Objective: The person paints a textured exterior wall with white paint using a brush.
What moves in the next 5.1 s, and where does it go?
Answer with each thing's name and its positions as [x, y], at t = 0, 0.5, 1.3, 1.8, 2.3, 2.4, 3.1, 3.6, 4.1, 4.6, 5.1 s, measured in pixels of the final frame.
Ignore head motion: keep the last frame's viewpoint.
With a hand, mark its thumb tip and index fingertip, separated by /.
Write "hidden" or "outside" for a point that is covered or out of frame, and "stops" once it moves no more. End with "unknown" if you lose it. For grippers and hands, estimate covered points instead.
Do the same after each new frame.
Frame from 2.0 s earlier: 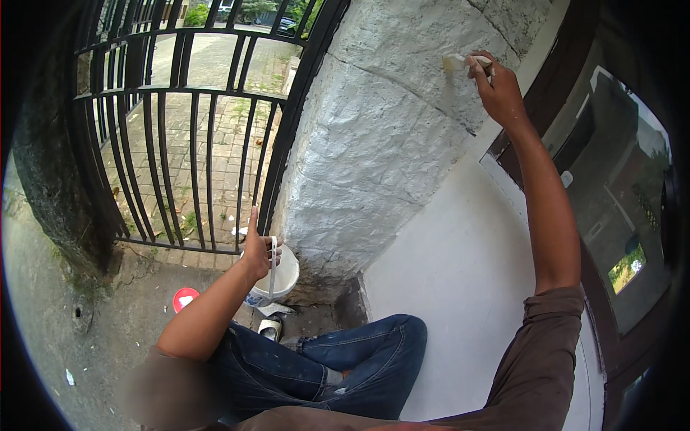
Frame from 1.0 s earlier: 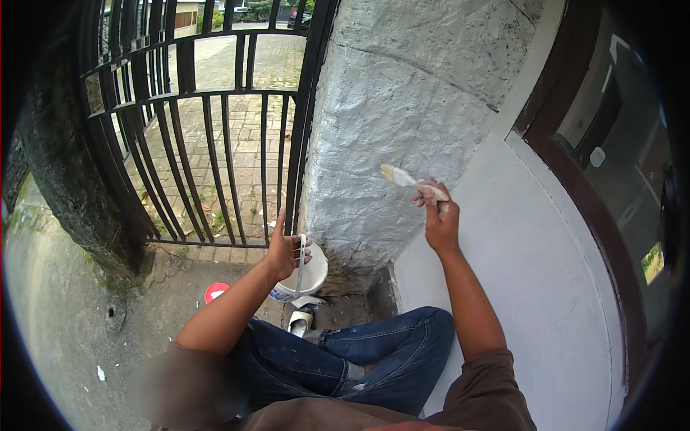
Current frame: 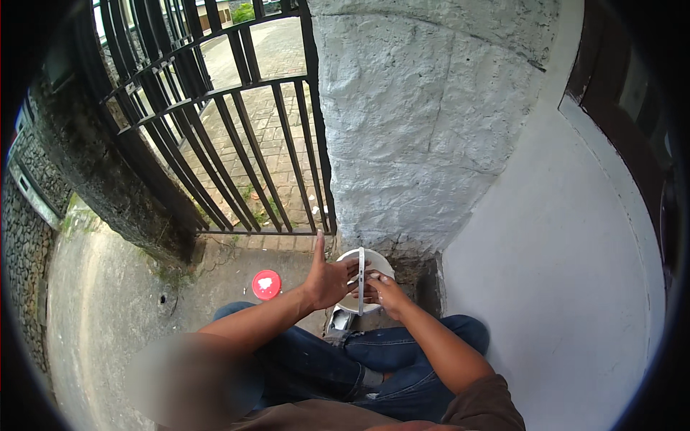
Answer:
small white paint bucket: [363, 281] [353, 296] [359, 269] [360, 280] [362, 291] [361, 291] [360, 289] [354, 307] [354, 307] [341, 294] [358, 284]
left hand: [317, 234]/[370, 259] [308, 214]/[375, 226] [148, 259]/[304, 228] [93, 274]/[103, 302] [79, 279]/[100, 347] [91, 284]/[115, 354] [329, 230]/[343, 255] [365, 262]/[363, 272] [363, 263]/[356, 280] [347, 257]/[355, 272] [336, 238]/[354, 261]
right hand: [367, 277]/[361, 278] [381, 269]/[371, 273] [387, 273]/[383, 275] [386, 273]/[380, 276] [383, 274]/[378, 277] [382, 273]/[377, 276] [378, 270]/[373, 272] [374, 277]/[370, 277] [366, 285]/[361, 287] [367, 280]/[362, 282] [371, 292]/[374, 288]

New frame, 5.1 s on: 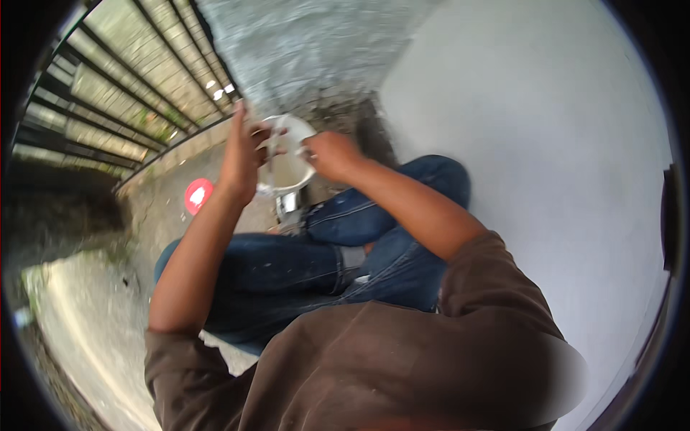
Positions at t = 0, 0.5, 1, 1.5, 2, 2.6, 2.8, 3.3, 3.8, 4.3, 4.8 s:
paintbrush with pale handle: [288, 152] [289, 143] [289, 132] [275, 143] [310, 99] hidden hidden hidden hidden hidden hidden
small white paint bucket: [282, 155] [293, 161] [250, 147] [241, 155] [232, 157] [235, 154] [239, 159] [234, 160] [236, 163] stops
left hand: [233, 111]/[267, 129] [247, 122]/[280, 141] [197, 97]/[253, 113] [186, 103]/[235, 118] [159, 109]/[230, 107] [163, 104]/[234, 103] [172, 103]/[238, 109] [179, 98]/[245, 107] [185, 98]/[245, 109] stops
right hand: [302, 159]/[304, 152] [303, 179]/[305, 173] [299, 124]/[305, 124] [295, 138]/[289, 131] [355, 90]/[342, 93] outside unknown

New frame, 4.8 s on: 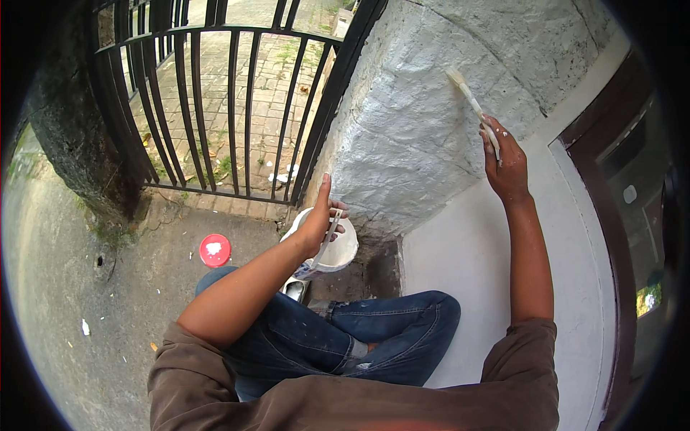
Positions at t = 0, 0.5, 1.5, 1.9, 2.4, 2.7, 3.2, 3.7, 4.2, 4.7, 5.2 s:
paintbrush with pale handle: [474, 106] [486, 84] [482, 69] [488, 87] [485, 93] [468, 101] [488, 98] [492, 107] [501, 94] [492, 113] [504, 107]
right hand: [485, 136]/[485, 115] [496, 116]/[494, 94] [490, 95]/[490, 71] [494, 112]/[495, 90] [490, 119]/[490, 97] [476, 126]/[474, 103] [494, 120]/[493, 99] [504, 118]/[503, 103] [507, 112]/[507, 95] [502, 133]/[502, 117] [512, 120]/[511, 107]

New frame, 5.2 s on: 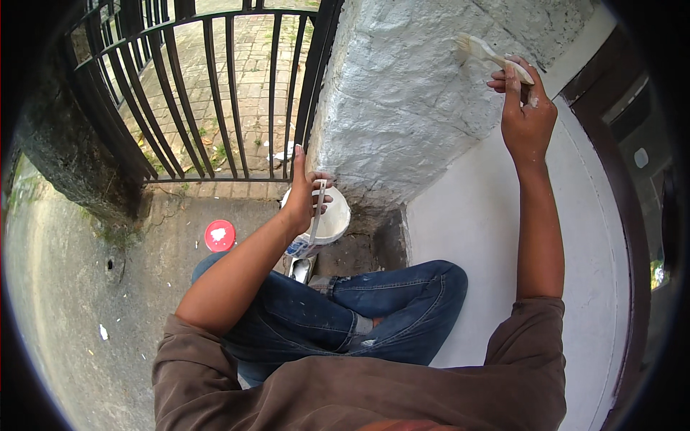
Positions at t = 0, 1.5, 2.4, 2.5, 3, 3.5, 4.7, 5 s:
paintbrush with pale handle: [496, 58] [496, 63] [479, 53] [484, 59] [493, 60] [485, 59] [372, 202] [366, 207]
small white paint bucket: [319, 217] [323, 217] [322, 216] [322, 216] [327, 221] [327, 217] [342, 201] [341, 215]
left hand: [298, 150]/[332, 179] [300, 152]/[335, 182] [302, 155]/[337, 184] [303, 155]/[338, 184] [307, 159]/[341, 188] [308, 156]/[343, 186] [292, 157]/[328, 174] [308, 166]/[338, 188]
right hand: [507, 72]/[505, 59] [511, 85]/[508, 69] [490, 77]/[491, 64] [496, 82]/[497, 69] [507, 85]/[509, 71] [498, 80]/[500, 65] [381, 206]/[377, 195] [382, 197]/[373, 198]

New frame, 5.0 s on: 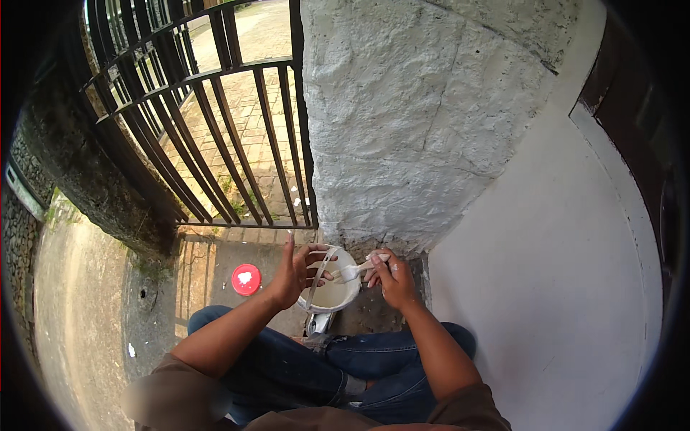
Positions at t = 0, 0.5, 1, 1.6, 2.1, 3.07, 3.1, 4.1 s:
paintbrush with pale handle: [359, 268] [366, 271] [363, 271] [358, 278] [362, 274] [511, 192] [517, 183] [500, 147]
left hand: [288, 233]/[329, 250] [283, 236]/[333, 246] [280, 235]/[333, 249] [286, 239]/[334, 256] [286, 238]/[333, 257] [273, 228]/[321, 247] [273, 228]/[321, 246] [277, 232]/[322, 249]
right hand: [375, 258]/[368, 258] [377, 254]/[373, 263] [363, 265]/[366, 266] [353, 278]/[358, 276] [362, 263]/[364, 271] [534, 205]/[515, 200] [545, 198]/[524, 192] [512, 156]/[498, 153]

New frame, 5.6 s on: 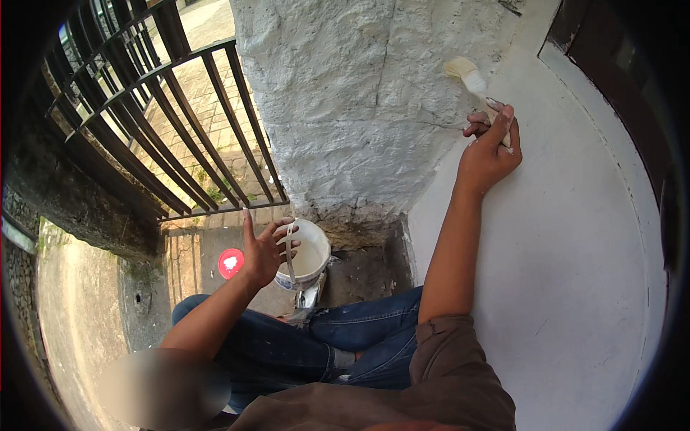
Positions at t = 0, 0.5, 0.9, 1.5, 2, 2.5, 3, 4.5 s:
paintbrush with pale handle: [482, 96] [477, 99] [464, 101] [513, 109] [435, 144] [313, 250] hidden [314, 255]
small white paint bucket: [300, 254] [300, 256] [300, 255] [302, 253] [301, 257] [299, 251] [314, 259] [293, 268]
left hand: [244, 212]/[295, 222] [242, 213]/[292, 222] [239, 212]/[290, 220] [240, 211]/[294, 218] [240, 215]/[295, 221] [241, 214]/[301, 216] [256, 225]/[313, 230] [269, 214]/[293, 228]
right hand: [506, 106]/[484, 104] [498, 113]/[478, 105] [482, 113]/[462, 107] [538, 138]/[515, 120] [473, 135]/[450, 144] [310, 252]/[319, 250] [311, 265]/[311, 262] [310, 235]/[316, 245]

